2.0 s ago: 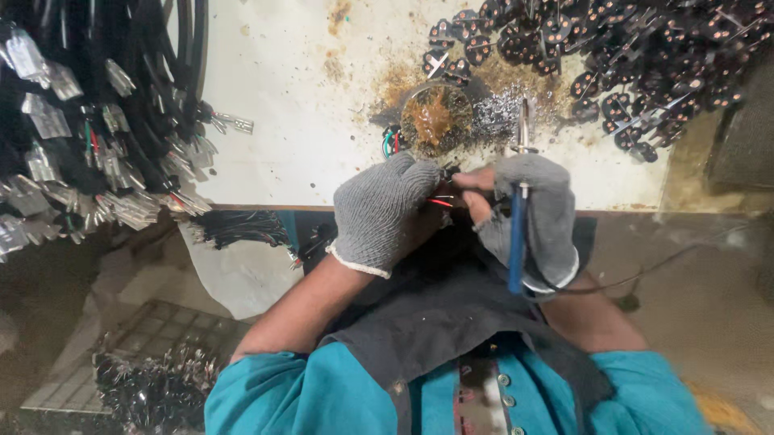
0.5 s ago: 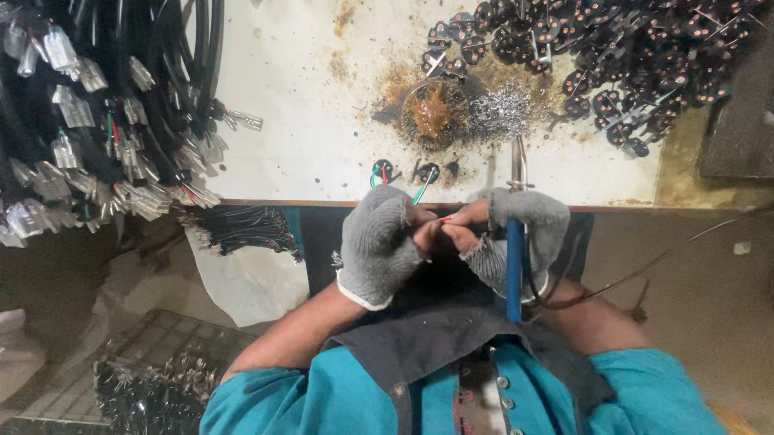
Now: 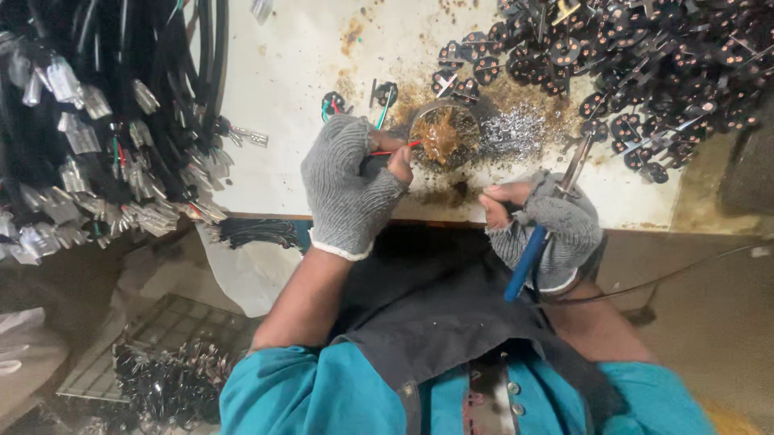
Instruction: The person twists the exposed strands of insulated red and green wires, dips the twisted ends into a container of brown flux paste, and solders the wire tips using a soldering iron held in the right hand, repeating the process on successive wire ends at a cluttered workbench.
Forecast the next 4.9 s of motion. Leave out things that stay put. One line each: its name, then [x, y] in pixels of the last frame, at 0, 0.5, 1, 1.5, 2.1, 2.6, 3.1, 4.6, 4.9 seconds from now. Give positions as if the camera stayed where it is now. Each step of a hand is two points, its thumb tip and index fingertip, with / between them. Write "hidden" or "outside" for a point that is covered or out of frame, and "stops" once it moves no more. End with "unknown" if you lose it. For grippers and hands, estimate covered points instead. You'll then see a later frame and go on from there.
blue-handled soldering iron: [548, 215] [538, 221] [537, 229] [497, 213] [495, 220] [496, 225] [504, 262] [497, 260] [498, 259]
pair of black cables with red and green wires and disc ends: [365, 135] [363, 138] [424, 229] [415, 188] [411, 186] [409, 185] [414, 184] stops
left hand: [406, 153]/[390, 152] [401, 150]/[385, 154] [433, 260]/[420, 254] [436, 203]/[421, 200] [427, 217]/[420, 201] [436, 197]/[421, 192] [440, 206]/[425, 201] [446, 211]/[433, 205] [443, 213]/[432, 205]
right hand: [488, 196]/[504, 202] [480, 199]/[486, 196] [452, 233]/[472, 200] [449, 201]/[454, 181] [452, 211]/[458, 190] [447, 233]/[464, 195] [479, 254]/[478, 238] [477, 253]/[494, 268] [473, 243]/[485, 259]

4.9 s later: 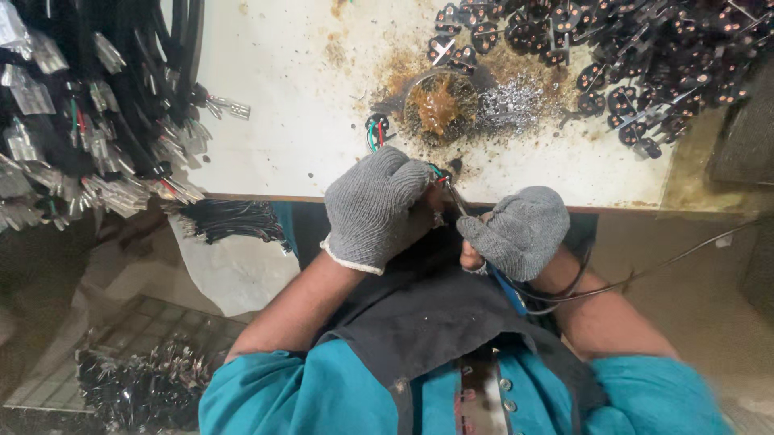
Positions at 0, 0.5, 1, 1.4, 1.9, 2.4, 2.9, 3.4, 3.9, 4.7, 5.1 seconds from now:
blue-handled soldering iron: [486, 248] [557, 213] [636, 159] [537, 191] [499, 198] [487, 209] [532, 224] [538, 207] [499, 192] stops
pair of black cables with red and green wires and disc ends: [409, 167] [404, 161] [408, 160] [406, 161] [411, 162] [411, 162] [444, 198] [440, 221] hidden hidden hidden
black cable with red and green wires: hidden hidden hidden hidden hidden hidden hidden hidden hidden [161, 3] [83, 241]
small black contact disc: [590, 105] [590, 105] [562, 133] [483, 173] [460, 179] [471, 167] stops
left hand: [432, 199]/[422, 190] [430, 178]/[419, 178] [431, 176]/[421, 177] [433, 177]/[422, 177] [434, 178]/[424, 178] [434, 177]/[423, 179] [435, 267]/[457, 242] [390, 245]/[394, 227] [524, 85]/outside [153, 17]/[142, 11] [89, 180]/[51, 166]
right hand: [461, 232]/[473, 248] [529, 211]/[538, 175] [562, 131]/[585, 127] [487, 177]/[496, 165] [473, 172]/[471, 163] [469, 184]/[469, 167] [465, 225]/[471, 170] [474, 210]/[483, 190] [480, 169]/[480, 162] [465, 179]/[468, 159] [463, 175]/[469, 155]

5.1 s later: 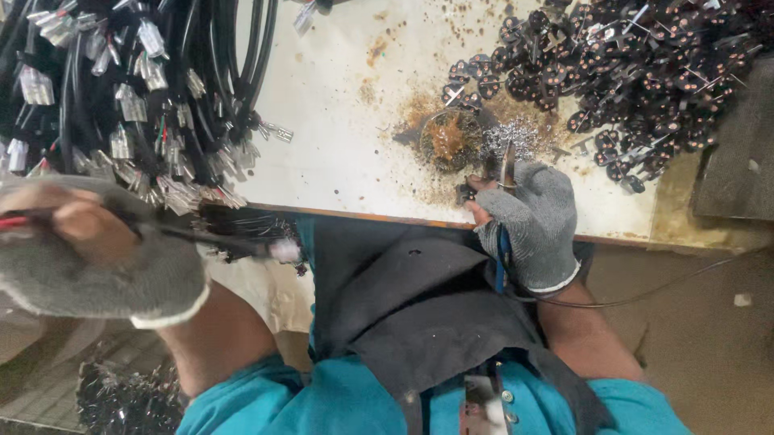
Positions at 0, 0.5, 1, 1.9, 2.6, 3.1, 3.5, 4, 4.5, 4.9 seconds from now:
blue-handled soldering iron: [503, 221] [549, 258] [530, 249] [520, 240] [521, 241] [517, 233] [526, 214] [514, 219] [509, 224] [509, 254]
black cable with red and green wires: [145, 230] [440, 261] [433, 259] [425, 237] [427, 242] [426, 254] [382, 164] [389, 164] [417, 218] [430, 225]
left hand: [160, 179]/[132, 167] [416, 281]/[418, 268] [446, 270]/[448, 253] [439, 237]/[431, 230] [448, 245]/[436, 236] [437, 255]/[439, 246] [413, 164]/[398, 162] [421, 163]/[408, 159] [441, 216]/[429, 212] [449, 216]/[434, 215]
right hand: [470, 207]/[476, 189] [478, 261]/[479, 241] [463, 244]/[482, 245] [450, 234]/[462, 227] [459, 239]/[463, 238] [464, 241]/[480, 226] [487, 200]/[505, 191] [478, 210]/[491, 201] [454, 222]/[475, 201] [475, 275]/[489, 221]

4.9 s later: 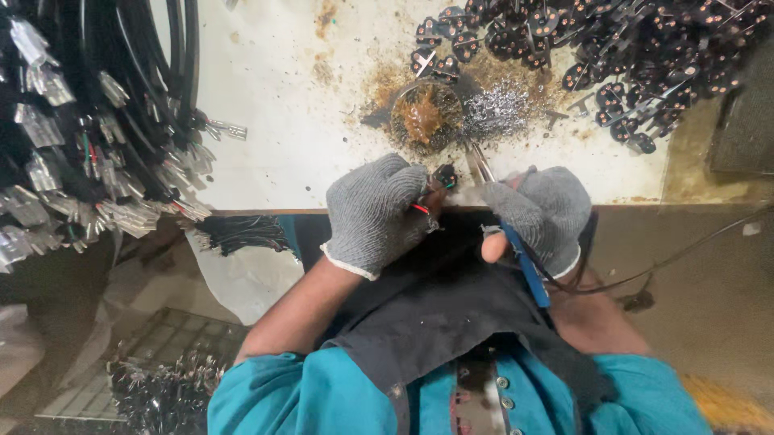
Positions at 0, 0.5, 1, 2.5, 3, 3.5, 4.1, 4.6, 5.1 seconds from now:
blue-handled soldering iron: [507, 227] [501, 252] [498, 256] [500, 254] [497, 251] [541, 210] [523, 179] [507, 194] [517, 199]
black cable with red and green wires: [420, 204] [422, 204] [425, 205] [427, 202] [425, 200] [426, 193] [435, 193] [431, 197] [425, 201]
small black contact disc: [445, 176] [445, 176] [447, 177] [449, 174] [447, 173] [447, 172] [459, 168] [449, 172] [448, 181]
left hand: [440, 191]/[423, 193] [437, 188]/[421, 196] [439, 192]/[422, 194] [439, 194]/[424, 192] [439, 192]/[423, 190] [439, 178]/[423, 184] [443, 181]/[430, 181] [444, 197]/[426, 185] [432, 213]/[426, 201]
right hand: [473, 253]/[484, 193] [474, 239]/[475, 231] [480, 250]/[475, 227] [483, 251]/[479, 237] [480, 243]/[478, 231] [489, 205]/[495, 191] [471, 170]/[474, 159] [441, 199]/[454, 183] [450, 199]/[457, 199]

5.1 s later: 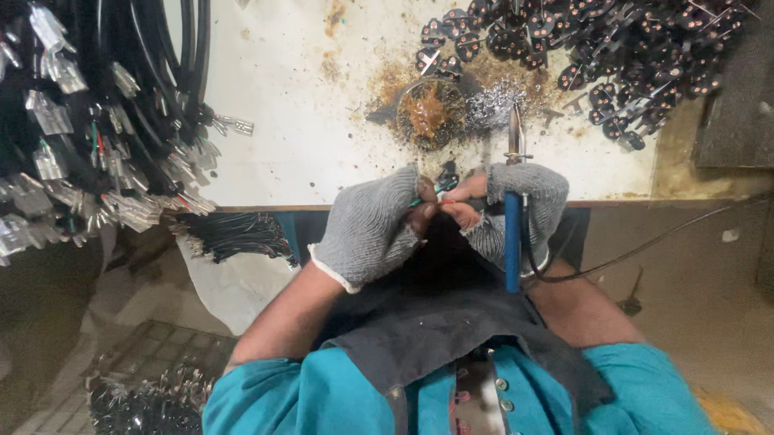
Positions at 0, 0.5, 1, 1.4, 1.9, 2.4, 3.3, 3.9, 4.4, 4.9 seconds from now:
blue-handled soldering iron: [513, 199] [530, 200] [535, 218] [523, 202] [523, 193] [518, 197] [504, 187] [507, 200] [526, 221] [537, 258]
black cable with red and green wires: [423, 202] [427, 205] [421, 224] [426, 205] [354, 131] [356, 134] [369, 110] [368, 129] [373, 148] [365, 169]
small black contact disc: [447, 180] [443, 169] [434, 171] [435, 162] [361, 72] [363, 74] [373, 66] [377, 82] [379, 98] [373, 114]
left hand: [431, 212]/[425, 201] [436, 224]/[446, 211] [443, 237]/[430, 231] [442, 225]/[431, 213] [385, 139]/[374, 142] [388, 136]/[375, 135] [396, 115]/[386, 117] [393, 131]/[383, 131] [399, 153]/[384, 152] [394, 172]/[377, 172]
right hand: [447, 201]/[454, 200] [460, 219]/[471, 205] [453, 223]/[460, 213] [457, 215]/[470, 199] [471, 181]/[490, 180] [468, 183]/[480, 183] [462, 166]/[472, 160] [464, 179]/[474, 173] [479, 217]/[488, 209] [485, 261]/[485, 240]

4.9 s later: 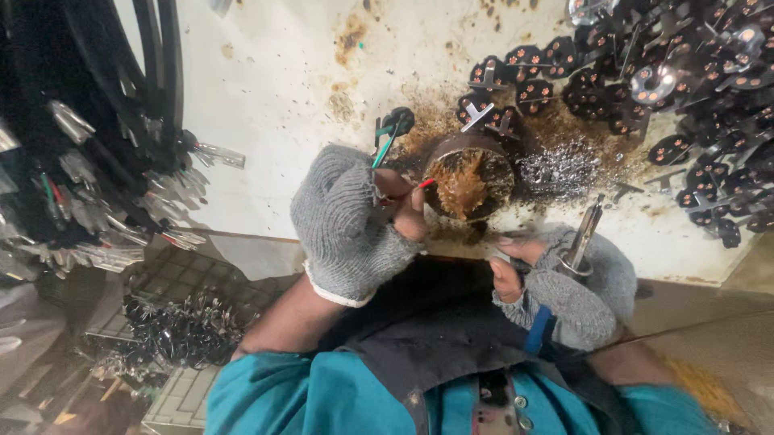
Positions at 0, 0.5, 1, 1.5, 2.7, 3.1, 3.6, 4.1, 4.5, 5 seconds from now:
blue-handled soldering iron: [561, 280] [562, 284] [571, 294] [554, 279] [523, 266] [524, 305] [509, 287] [517, 292] [520, 300] [508, 286]
black cable with red and green wires: [381, 187] [416, 276] [446, 281] [435, 236] [447, 233] [450, 228] stops
small black contact disc: [398, 121] [451, 239] [491, 259] [470, 222] [465, 222] [468, 214] stops
left hand: [415, 192]/[394, 195] [425, 295]/[412, 290] [462, 321]/[447, 299] [440, 262]/[430, 248] [444, 250]/[445, 228] [448, 250]/[445, 232] [450, 250]/[449, 231] [452, 241]/[451, 229] [453, 251]/[455, 229] [453, 247]/[448, 234]
right hand: [503, 271]/[507, 250] [493, 253]/[503, 227] [497, 270]/[499, 242] [480, 245]/[496, 224] [477, 263]/[488, 230] [487, 294]/[498, 287] [486, 285]/[496, 301] [497, 281]/[501, 276] [498, 287]/[500, 273] [493, 275]/[510, 295]

